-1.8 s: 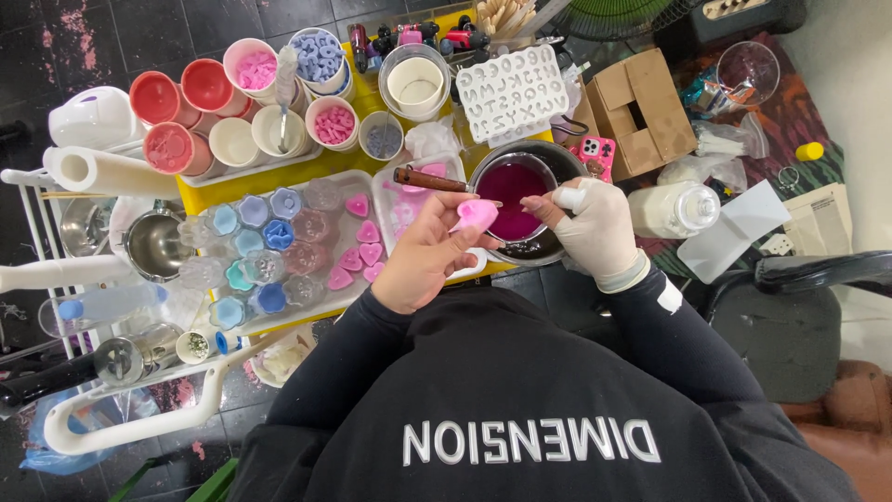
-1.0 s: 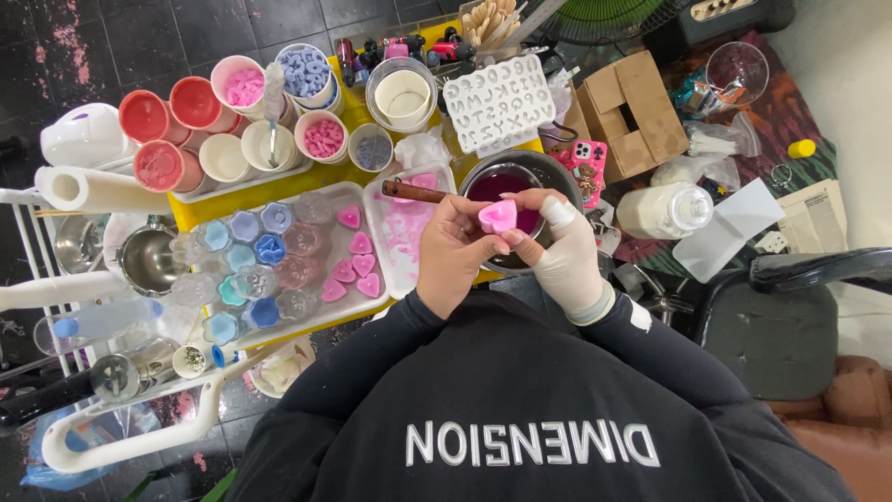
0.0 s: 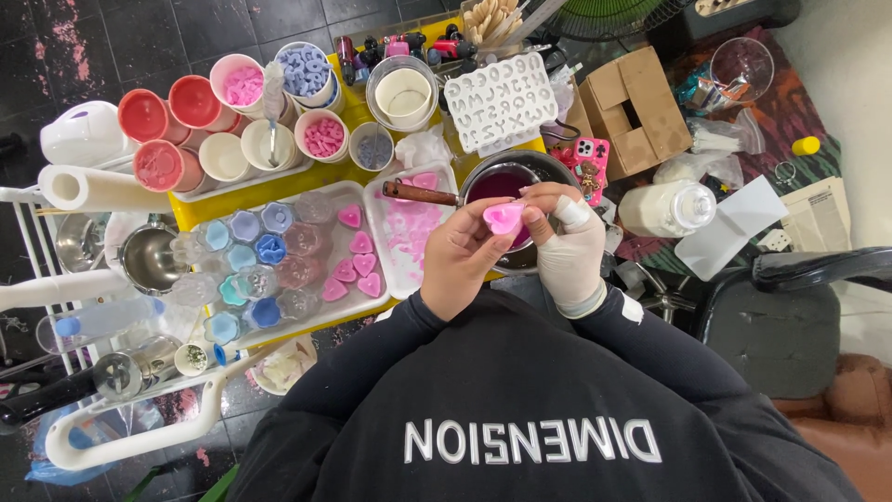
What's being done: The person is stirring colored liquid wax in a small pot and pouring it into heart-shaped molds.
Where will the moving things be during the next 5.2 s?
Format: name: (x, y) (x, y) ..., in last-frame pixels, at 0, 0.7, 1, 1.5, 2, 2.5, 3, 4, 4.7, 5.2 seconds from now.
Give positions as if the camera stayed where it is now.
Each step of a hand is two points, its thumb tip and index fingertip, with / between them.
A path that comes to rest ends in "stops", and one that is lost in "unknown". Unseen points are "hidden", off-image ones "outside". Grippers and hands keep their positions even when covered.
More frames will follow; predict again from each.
pink wax heart: (503, 218) (469, 219) (491, 213) (497, 215) (486, 214) (472, 216) (443, 229) (442, 242) (434, 244) (430, 242)
left hand: (507, 236)/(509, 202) (471, 238)/(470, 199) (487, 232)/(484, 202) (494, 231)/(489, 203) (470, 222)/(482, 201) (445, 211)/(489, 195) (415, 221)/(463, 203) (412, 236)/(457, 213) (405, 240)/(448, 216) (400, 236)/(443, 214)
right hand: (522, 212)/(522, 208) (537, 199)/(531, 196) (498, 222)/(504, 203) (513, 207)/(517, 207) (532, 184)/(524, 190) (537, 186)/(513, 182) (510, 216)/(516, 203) (515, 226)/(523, 213) (508, 203)/(507, 211) (523, 271)/(514, 199)

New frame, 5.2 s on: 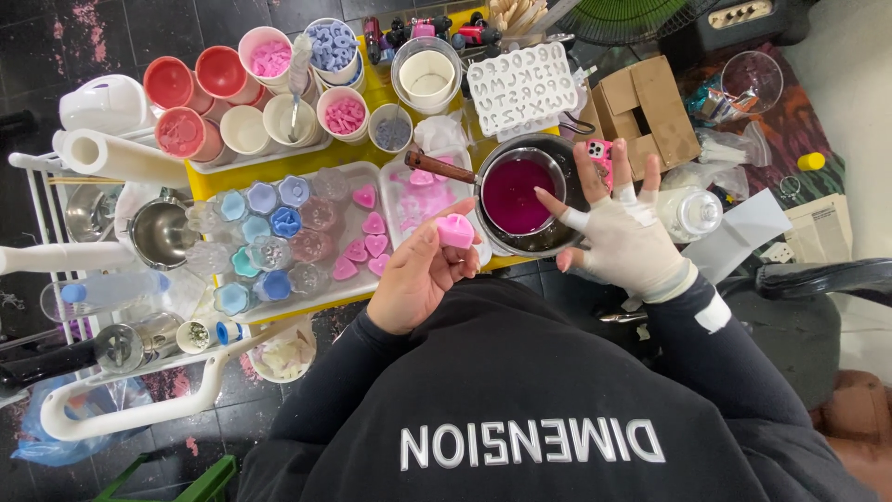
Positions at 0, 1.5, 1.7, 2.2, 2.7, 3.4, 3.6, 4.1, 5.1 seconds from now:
pink wax heart: (456, 231) (437, 171) (434, 167) (439, 166) (439, 173) (459, 217) (462, 220) (459, 224) (450, 224)
left hand: (427, 223)/(469, 204) (447, 183)/(437, 142) (442, 178)/(435, 139) (447, 179)/(441, 136) (442, 183)/(431, 142) (458, 228)/(447, 185) (462, 230)/(451, 187) (462, 236)/(455, 193) (451, 236)/(448, 194)
right hand: (547, 265)/(539, 193) (554, 272)/(535, 196) (559, 275)/(539, 201) (577, 260)/(570, 193) (579, 175)/(569, 136) (544, 201)/(535, 145) (534, 207)/(523, 159) (539, 219)/(520, 161) (523, 234)/(513, 172)

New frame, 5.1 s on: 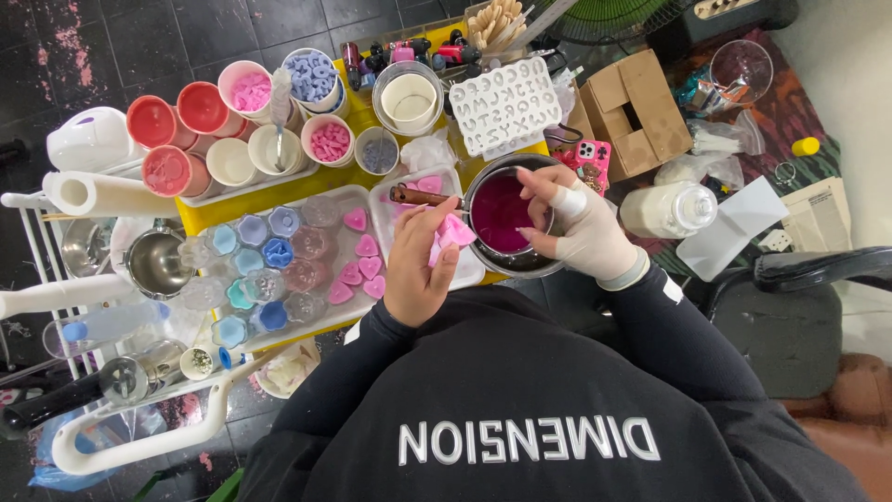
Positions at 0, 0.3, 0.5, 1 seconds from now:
right hand: (529, 237)/(516, 177) (524, 205)/(497, 181) (513, 207)/(503, 175) (540, 180)/(518, 196)

